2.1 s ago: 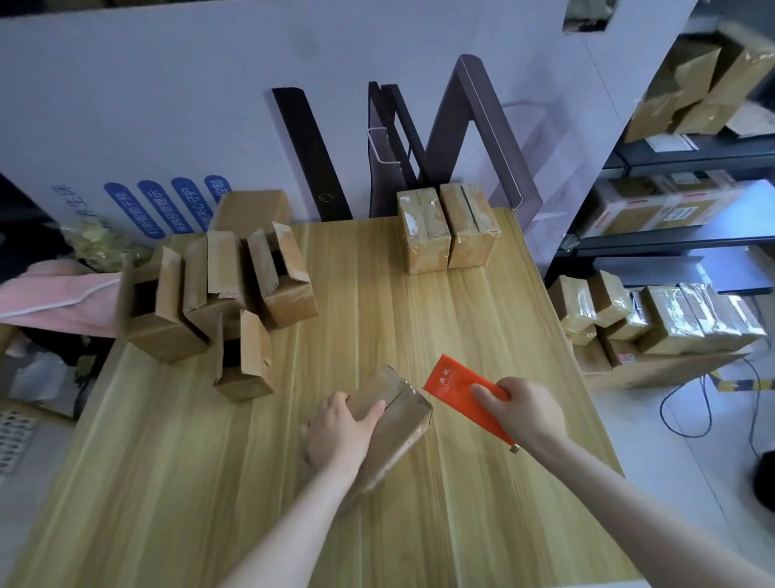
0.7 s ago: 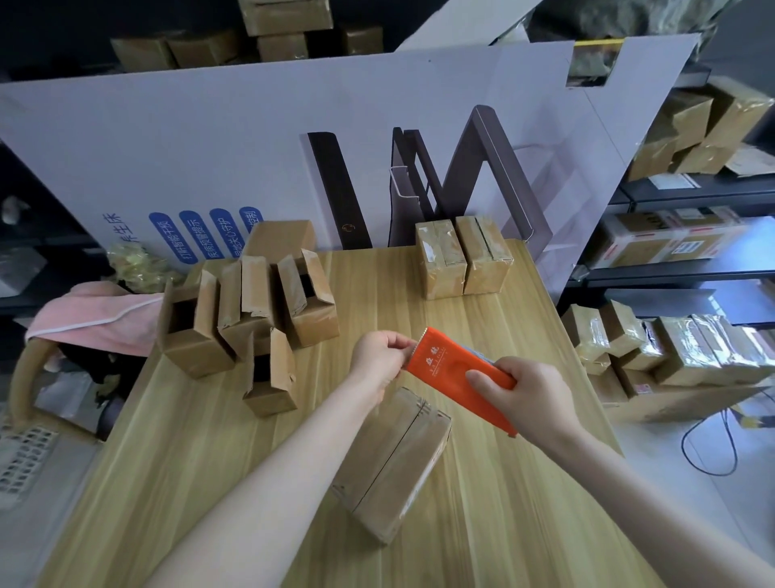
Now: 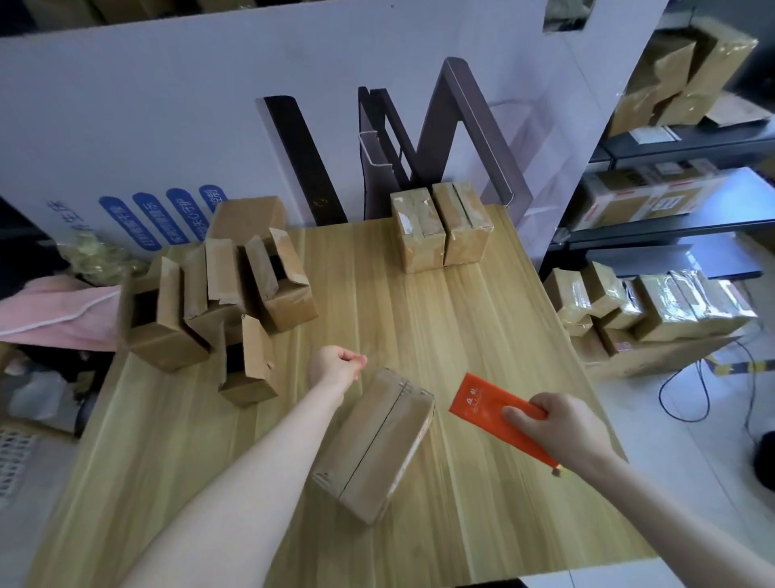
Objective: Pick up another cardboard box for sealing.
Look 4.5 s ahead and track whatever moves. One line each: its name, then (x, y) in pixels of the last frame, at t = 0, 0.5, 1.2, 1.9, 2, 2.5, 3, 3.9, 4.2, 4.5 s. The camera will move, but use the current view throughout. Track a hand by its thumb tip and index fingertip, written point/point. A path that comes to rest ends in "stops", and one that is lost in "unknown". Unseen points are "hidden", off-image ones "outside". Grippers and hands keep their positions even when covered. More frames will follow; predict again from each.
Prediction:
orange tape dispenser: (503, 416) (476, 414) (454, 387) (452, 360) (445, 369) (446, 377) (444, 376) (466, 371) (453, 376) (449, 375)
long brown cardboard box: (375, 444) (375, 444) (391, 449) (428, 432) (432, 425) (433, 425) (434, 425) (420, 417) (403, 434) (395, 446)
left hand: (364, 359)/(362, 364) (364, 373)/(368, 377) (377, 379)/(374, 372) (369, 395)/(365, 407) (381, 403)/(374, 421) (387, 359)/(383, 355) (395, 354)/(408, 374) (381, 393)/(375, 385) (378, 401)/(368, 390) (380, 333)/(398, 352)
right hand: (506, 408)/(527, 430) (477, 405)/(497, 417) (455, 380)/(458, 392) (460, 346)/(478, 378) (452, 354)/(466, 389) (453, 362)/(463, 393) (454, 364)/(465, 396) (480, 361)/(486, 399) (464, 364)/(472, 393) (458, 365)/(467, 389)

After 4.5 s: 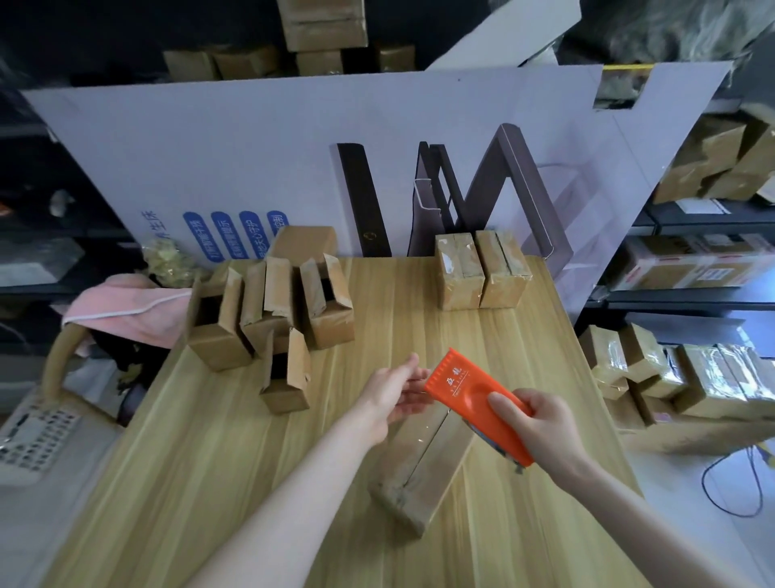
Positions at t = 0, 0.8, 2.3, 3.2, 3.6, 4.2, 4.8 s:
orange tape dispenser: (481, 405) (548, 414) (503, 417) (502, 389) (501, 394) (506, 396) (472, 377)
long brown cardboard box: (421, 468) (421, 468) (434, 463) (471, 453) (468, 454) (464, 452) (478, 467)
left hand: (419, 357)/(434, 378) (381, 349)/(389, 345) (426, 389)/(422, 386) (408, 432)/(403, 440) (423, 382)/(417, 390) (422, 387)/(444, 408) (398, 456)/(419, 472)
right hand: (490, 397)/(497, 421) (554, 408)/(574, 434) (505, 404)/(521, 420) (512, 381)/(518, 413) (510, 386)/(514, 418) (516, 390)/(520, 423) (481, 375)/(489, 404)

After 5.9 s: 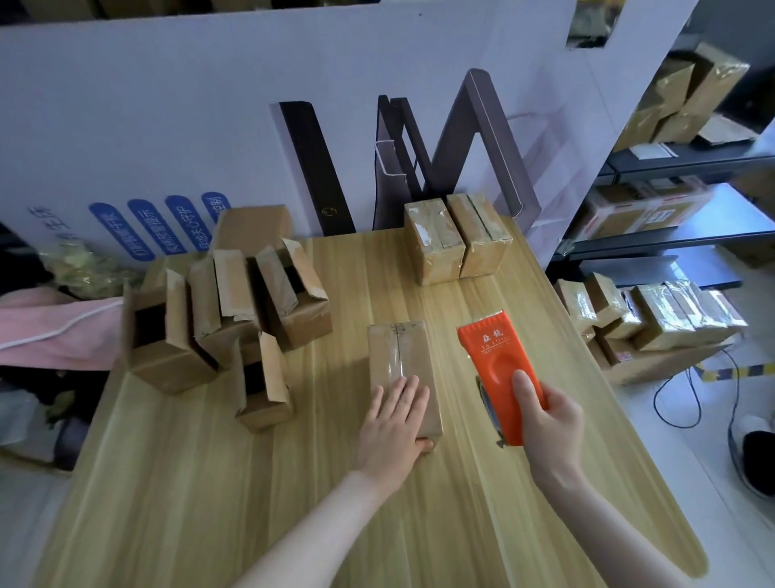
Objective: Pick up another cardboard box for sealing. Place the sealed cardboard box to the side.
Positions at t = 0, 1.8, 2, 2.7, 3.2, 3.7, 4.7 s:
orange tape dispenser: (500, 373) hidden (483, 336) (503, 409) (501, 398) (492, 393) (480, 434)
long brown cardboard box: (403, 378) (392, 247) stops
brown cardboard box with flaps: (293, 295) hidden (344, 320) (436, 442) (424, 445) stops

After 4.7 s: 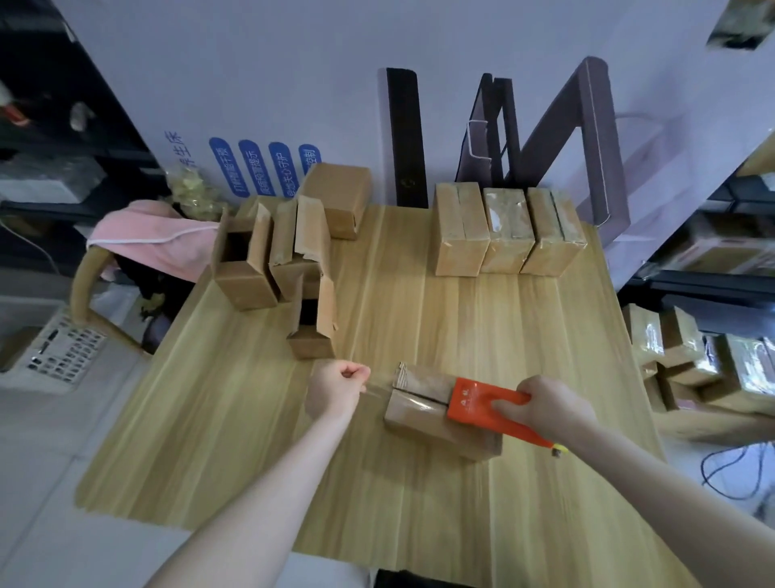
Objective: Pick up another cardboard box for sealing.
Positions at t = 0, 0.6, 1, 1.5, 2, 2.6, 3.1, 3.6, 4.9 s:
orange tape dispenser: (499, 412) (497, 411) (496, 412) (498, 411) (591, 438) (552, 423) (554, 428) (558, 404) (551, 391)
brown cardboard box with flaps: (441, 412) (441, 412) (441, 412) (446, 418) (448, 410) (449, 409) (451, 411) (449, 440) (441, 441)
left hand: (366, 368)/(367, 376) (387, 384)/(385, 388) (380, 368)/(377, 367) (443, 372)/(447, 358) (446, 371)/(442, 377) (445, 370)/(442, 380) (468, 393)/(447, 377) (448, 409)/(418, 403) (488, 336)/(499, 351)
right hand: (492, 398)/(520, 411) (492, 401)/(521, 418) (493, 401)/(519, 417) (493, 401)/(519, 416) (583, 429)/(618, 445) (538, 405)/(564, 409) (548, 407)/(574, 425) (571, 398)/(579, 427) (566, 388)/(571, 415)

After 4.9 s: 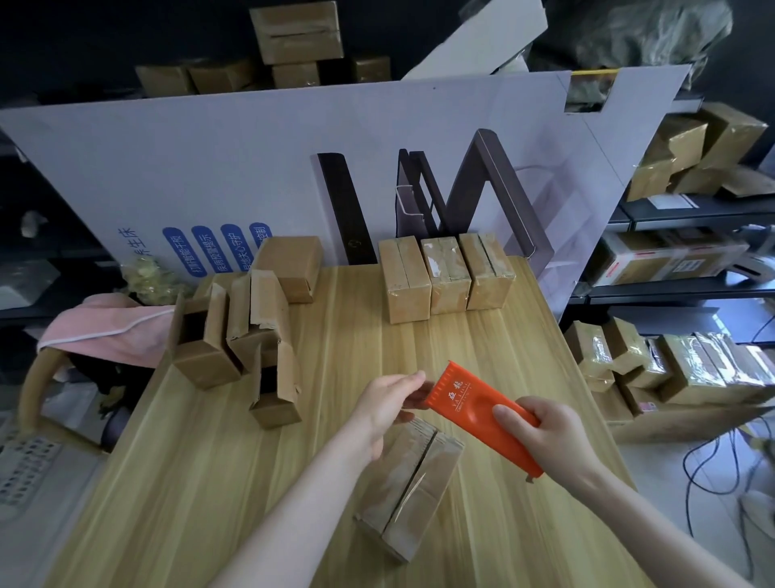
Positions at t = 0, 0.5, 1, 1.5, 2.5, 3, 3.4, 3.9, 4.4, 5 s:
orange tape dispenser: (484, 416) (472, 395) (545, 463) (520, 473) (482, 434) (488, 432) (489, 417) (492, 415) (493, 410) (501, 418)
brown cardboard box with flaps: (409, 489) (409, 489) (409, 489) (409, 489) (421, 488) (426, 486) (471, 458) (467, 454) stops
left hand: (424, 375)/(436, 387) (417, 370)/(423, 366) (400, 401)/(397, 402) (402, 410)/(401, 413) (406, 421)/(403, 419) (399, 422)/(401, 426) (420, 451)/(406, 459) (422, 401)/(418, 419) (419, 396)/(437, 411) (404, 386)/(431, 411)
right hand: (496, 411)/(505, 435) (477, 387)/(494, 412) (549, 455)/(581, 483) (520, 465)/(543, 480) (484, 421)/(499, 439) (487, 422)/(507, 433) (498, 408)/(513, 445) (500, 403)/(511, 436) (502, 398)/(514, 432) (513, 408)/(518, 441)

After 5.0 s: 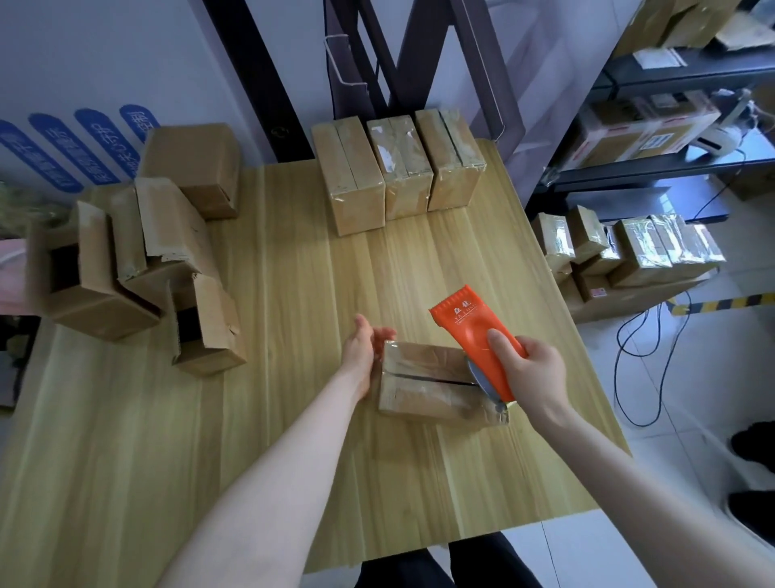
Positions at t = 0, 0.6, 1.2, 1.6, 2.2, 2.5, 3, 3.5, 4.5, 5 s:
orange tape dispenser: (478, 342) (489, 329) (438, 337) (429, 332) (508, 368) (492, 378) (472, 378) (461, 370) (456, 362) (471, 355)
brown cardboard box with flaps: (440, 384) (397, 406) (371, 423) (371, 423) (371, 423) (371, 423) (371, 423) (385, 427) (437, 426) (435, 444)
left hand: (362, 314)/(396, 337) (386, 384)/(365, 373) (365, 294)/(367, 309) (353, 299)/(361, 299) (341, 326)/(343, 335) (341, 342)/(343, 350) (349, 346)/(328, 344) (360, 355)/(363, 360) (362, 398)/(364, 396) (420, 373)/(413, 333)
right hand: (492, 331)/(497, 365) (507, 317)/(501, 352) (449, 324)/(455, 346) (437, 323)/(458, 349) (505, 356)/(533, 372) (489, 366)/(516, 381) (473, 371)/(501, 378) (462, 357)/(482, 366) (463, 348)/(479, 384) (478, 345)/(481, 379)

